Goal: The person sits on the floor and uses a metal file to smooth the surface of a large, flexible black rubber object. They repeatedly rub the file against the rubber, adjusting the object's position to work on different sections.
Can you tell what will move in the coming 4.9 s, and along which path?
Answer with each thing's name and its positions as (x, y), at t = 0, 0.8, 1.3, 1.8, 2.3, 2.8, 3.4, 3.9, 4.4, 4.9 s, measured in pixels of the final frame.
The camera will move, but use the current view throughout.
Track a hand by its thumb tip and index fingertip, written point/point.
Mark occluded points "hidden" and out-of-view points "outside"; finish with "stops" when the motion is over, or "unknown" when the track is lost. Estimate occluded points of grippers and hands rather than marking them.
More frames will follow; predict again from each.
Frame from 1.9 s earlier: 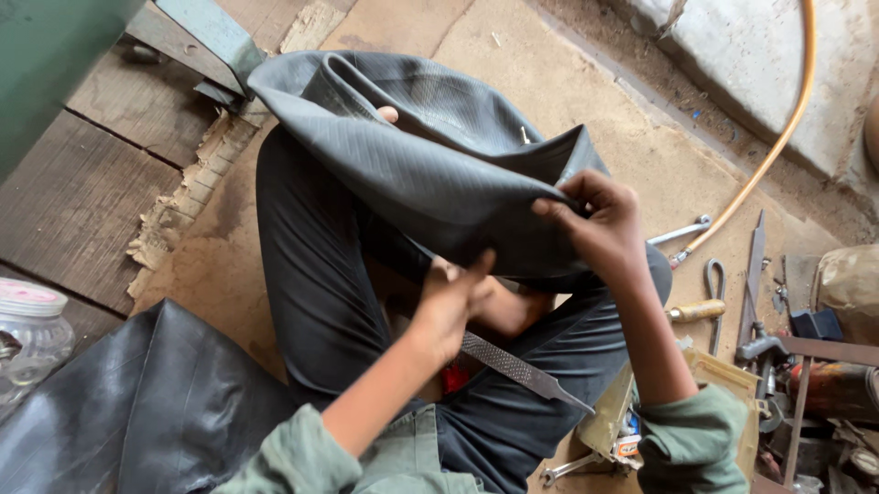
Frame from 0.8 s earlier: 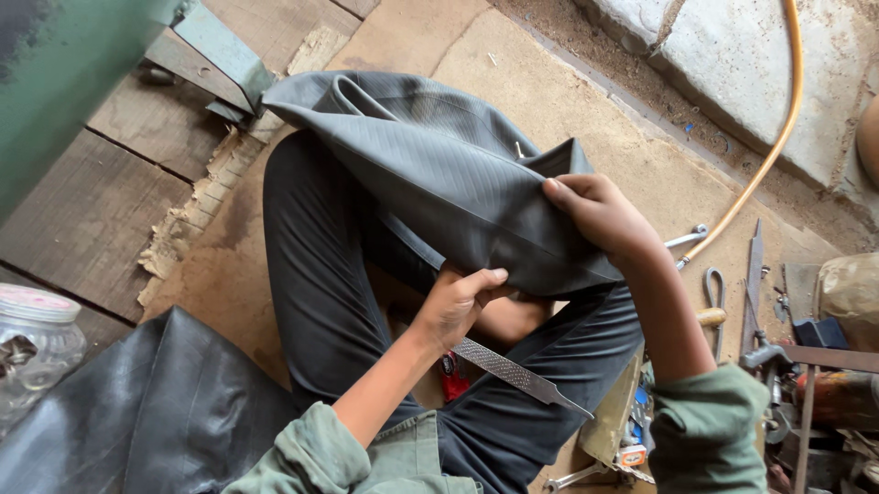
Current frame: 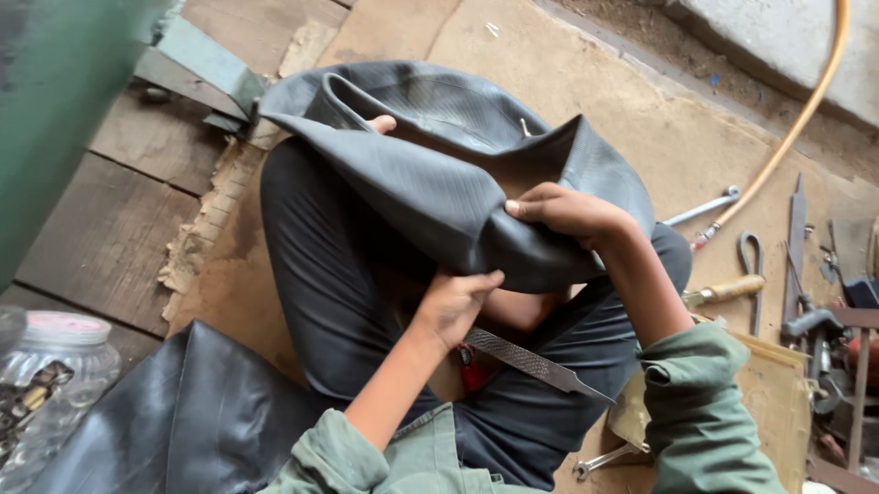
grey-black rubber inner tube with valve: (442, 192) (447, 183) (445, 192) (446, 195) (455, 193) (454, 199) (459, 189) (455, 174) (454, 181) (463, 213)
flat metal rasp file: (522, 360) (522, 360) (522, 360) (522, 360) (564, 400) (553, 240) (542, 260) (586, 259) (565, 209) (658, 159)
left hand: (497, 274)/(495, 249) (475, 224)/(491, 214) (501, 256)/(507, 234) (499, 242)/(507, 230) (510, 246)/(513, 234) (507, 241)/(514, 234) (513, 238)/(516, 229) (518, 226)/(517, 215) (514, 238)/(529, 233) (514, 263)/(517, 241)
right hand: (510, 207)/(507, 221) (507, 195)/(508, 199) (522, 196)/(521, 209) (552, 288)/(579, 282) (587, 429)/(607, 399) (538, 309)/(570, 264) (524, 309)/(555, 269) (555, 323)/(592, 285) (554, 286)/(584, 241) (644, 215)/(665, 160)

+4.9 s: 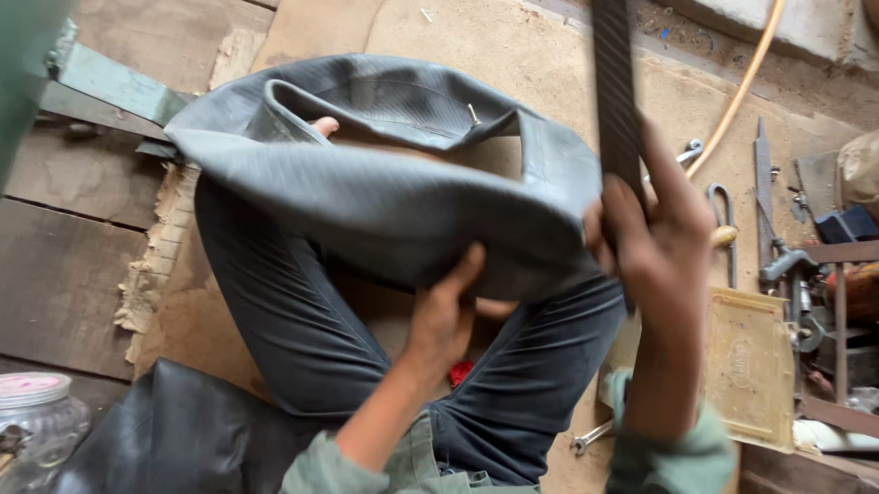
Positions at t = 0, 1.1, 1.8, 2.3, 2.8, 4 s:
grey-black rubber inner tube with valve: (419, 203) (429, 195) (425, 217) (420, 195) (414, 206) (426, 222)
flat metal rasp file: (618, 123) (515, 136) (531, 234) (510, 199) (513, 142) (553, 198)
left hand: (478, 251)/(481, 225) (498, 280)/(503, 253) (483, 278)/(493, 259) (497, 268)/(498, 241) (500, 269)/(504, 248) (526, 314)/(507, 297)
right hand: (606, 188)/(624, 124) (512, 205)/(525, 175) (483, 238)/(479, 235) (487, 225)/(501, 205) (521, 180)/(531, 169) (539, 247)/(543, 258)

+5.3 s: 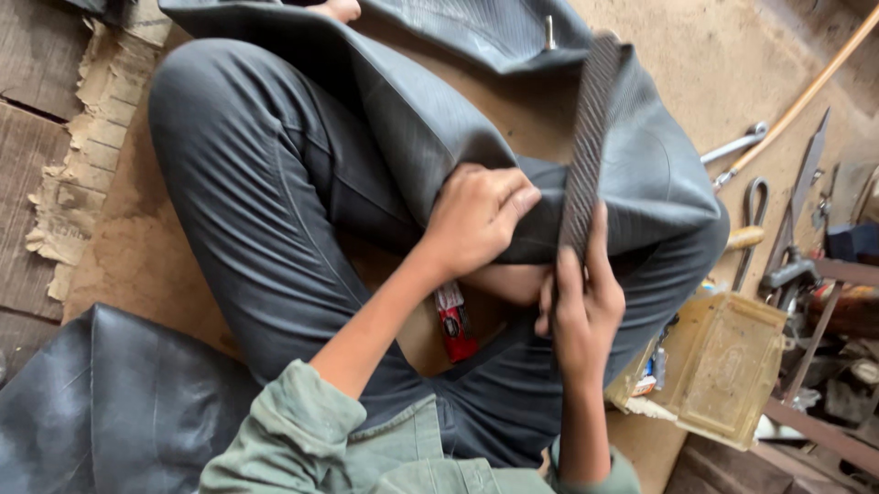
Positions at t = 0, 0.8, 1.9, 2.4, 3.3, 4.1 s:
grey-black rubber inner tube with valve: (446, 137) (446, 137) (433, 137) (434, 139) (447, 148) (461, 152)
flat metal rasp file: (584, 172) (548, 274) (590, 256) (552, 277) (573, 187) (561, 306)
left hand: (534, 192)/(525, 203) (532, 183)/(514, 203) (531, 208)/(524, 212) (528, 203)/(518, 215) (530, 199)/(525, 210) (539, 203)/(525, 223)
right hand: (563, 261)/(597, 214) (548, 340)/(573, 290) (577, 356)/(599, 303) (537, 388)/(561, 346) (562, 312)/(586, 267) (572, 414)/(590, 368)

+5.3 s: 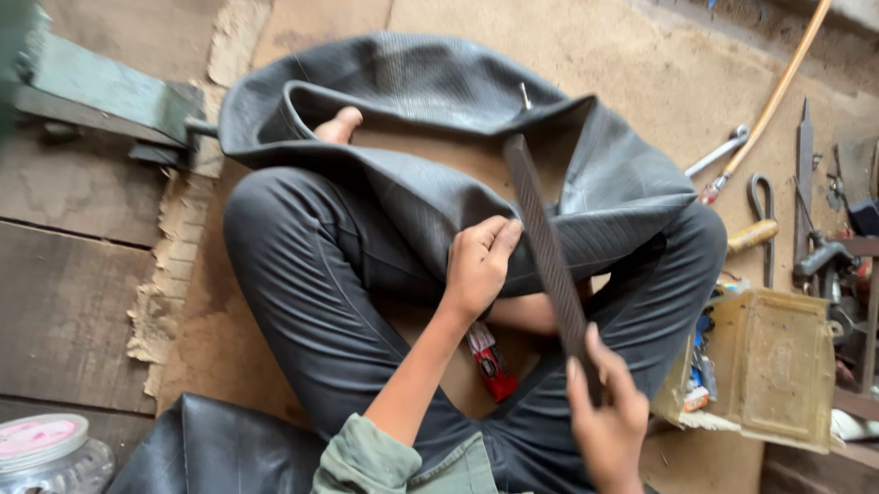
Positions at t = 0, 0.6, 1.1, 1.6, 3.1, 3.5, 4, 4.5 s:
flat metal rasp file: (554, 272) (561, 249) (552, 188) (564, 230) (560, 187) (603, 336) (580, 205) (575, 330)
left hand: (517, 226)/(509, 248) (518, 220)/(510, 241) (520, 224)/(521, 232) (535, 230)/(534, 233) (540, 242)/(539, 247) (532, 235)/(536, 235) (530, 234)/(528, 242) (519, 220)/(527, 242)
right hand: (574, 366)/(592, 334) (576, 348)/(592, 319) (572, 292)/(586, 256) (575, 327)/(589, 298) (577, 301)/(590, 269) (618, 437)/(630, 406) (593, 321)/(606, 284) (601, 433)/(616, 406)

